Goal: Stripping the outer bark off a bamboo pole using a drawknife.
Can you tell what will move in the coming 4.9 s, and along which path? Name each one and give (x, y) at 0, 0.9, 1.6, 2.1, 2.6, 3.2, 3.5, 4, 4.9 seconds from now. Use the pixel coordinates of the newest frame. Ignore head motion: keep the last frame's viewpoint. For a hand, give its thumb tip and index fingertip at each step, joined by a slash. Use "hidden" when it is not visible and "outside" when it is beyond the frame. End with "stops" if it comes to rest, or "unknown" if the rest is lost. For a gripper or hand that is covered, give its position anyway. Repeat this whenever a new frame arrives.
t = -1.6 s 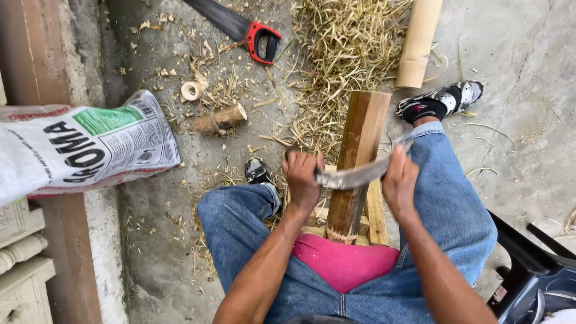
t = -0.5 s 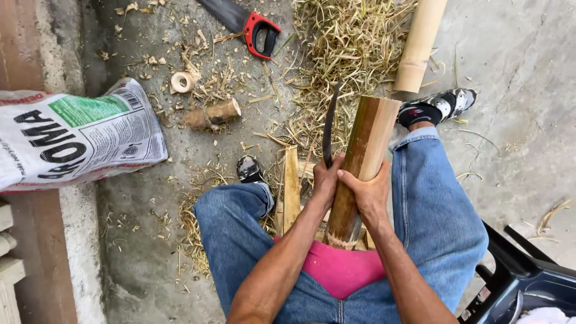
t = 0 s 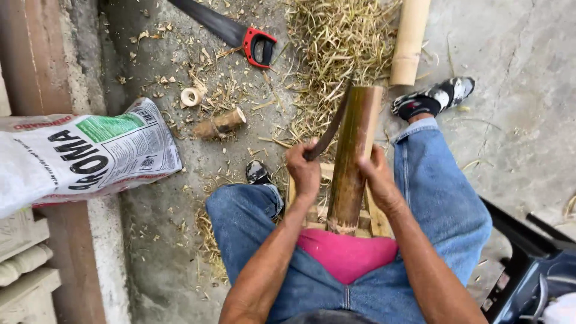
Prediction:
curved steel knife: (331, 129) (356, 117) (348, 173) (358, 97) (358, 163) (357, 167) (362, 149) (364, 154) (363, 138)
left hand: (318, 150)/(315, 155) (338, 88)/(329, 100) (332, 141)/(321, 152) (340, 70)/(333, 83) (346, 133)/(336, 143) (348, 139)/(339, 147) (349, 118)/(340, 128) (355, 125)/(347, 134) (349, 110)/(341, 120)
right hand: (361, 157)/(364, 143) (418, 88)/(401, 109) (401, 154)/(386, 173) (416, 68)/(400, 87) (411, 148)/(394, 164) (403, 149)/(389, 166) (414, 133)/(397, 150) (413, 138)/(399, 156) (415, 115)/(398, 134)

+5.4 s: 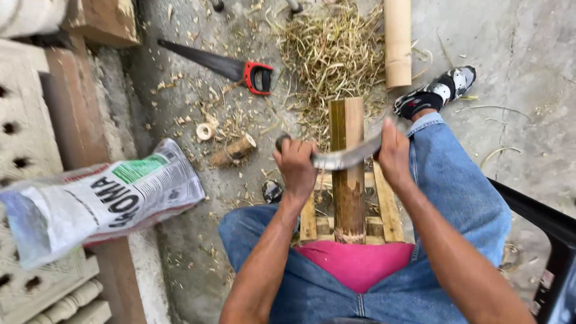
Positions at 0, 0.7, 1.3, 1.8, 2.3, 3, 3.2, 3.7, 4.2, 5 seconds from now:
curved steel knife: (342, 160) (333, 110) (340, 180) (334, 125) (341, 146) (344, 172) (341, 123) (340, 116) (343, 177) (344, 153)
left hand: (317, 144)/(313, 152) (306, 94)/(305, 106) (309, 162)/(306, 173) (306, 113)/(306, 122) (311, 133)/(310, 144) (316, 159)/(315, 170) (312, 115)/(312, 125) (310, 112)/(311, 117) (314, 158)/(309, 169) (317, 133)/(311, 143)
right hand: (389, 122)/(382, 142) (386, 62)/(379, 89) (382, 140)/(384, 160) (377, 68)/(376, 91) (382, 99)/(384, 120) (379, 129)/(381, 148) (378, 69)/(378, 92) (376, 59)/(378, 68) (394, 143)/(386, 163) (397, 119)/(389, 140)

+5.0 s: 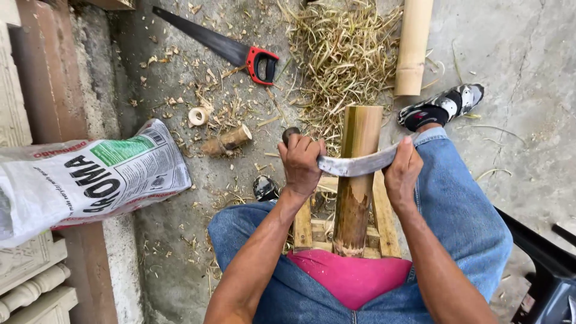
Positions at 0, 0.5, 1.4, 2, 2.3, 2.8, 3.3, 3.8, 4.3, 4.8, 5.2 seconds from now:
curved steel knife: (349, 167) (325, 114) (339, 196) (345, 178) (353, 104) (344, 215) (356, 100) (348, 201) (349, 134) (346, 193) (353, 103)
left hand: (325, 144)/(318, 153) (331, 137)/(331, 145) (315, 177)/(304, 192) (325, 150)/(316, 161) (323, 81)/(322, 93) (324, 188)/(316, 199) (333, 83)/(328, 95) (328, 174)/(320, 182) (329, 113)/(323, 123) (320, 169)/(314, 178) (328, 89)/(324, 100)
right hand: (407, 140)/(394, 159) (354, 164)/(383, 151) (405, 190)/(384, 195) (405, 151)/(389, 173) (417, 78)/(399, 99) (396, 195)/(383, 213) (420, 80)/(399, 101) (398, 179)/(385, 199) (411, 98)/(395, 120) (399, 166)/(391, 187) (414, 60)/(394, 84)

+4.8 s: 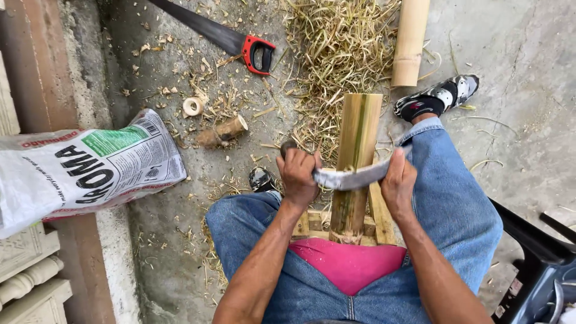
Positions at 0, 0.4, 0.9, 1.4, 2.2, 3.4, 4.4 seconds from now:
curved steel knife: (347, 180) (354, 87) (344, 197) (353, 92) (351, 123) (352, 177) (210, 188)
short half-peeled bamboo section: (355, 167) (355, 167) (355, 167) (355, 167) (355, 167) (355, 167) (372, 183)
left hand: (320, 155)/(314, 165) (328, 73)/(323, 85) (315, 174)/(310, 183) (325, 76)/(322, 86) (318, 102)/(315, 113) (326, 152)/(318, 163) (243, 212)/(237, 220)
right hand: (400, 152)/(392, 173) (415, 41)/(395, 67) (393, 169)/(389, 190) (412, 46)/(394, 74) (408, 78)/(393, 106) (407, 142)/(394, 162) (348, 217)/(389, 200)

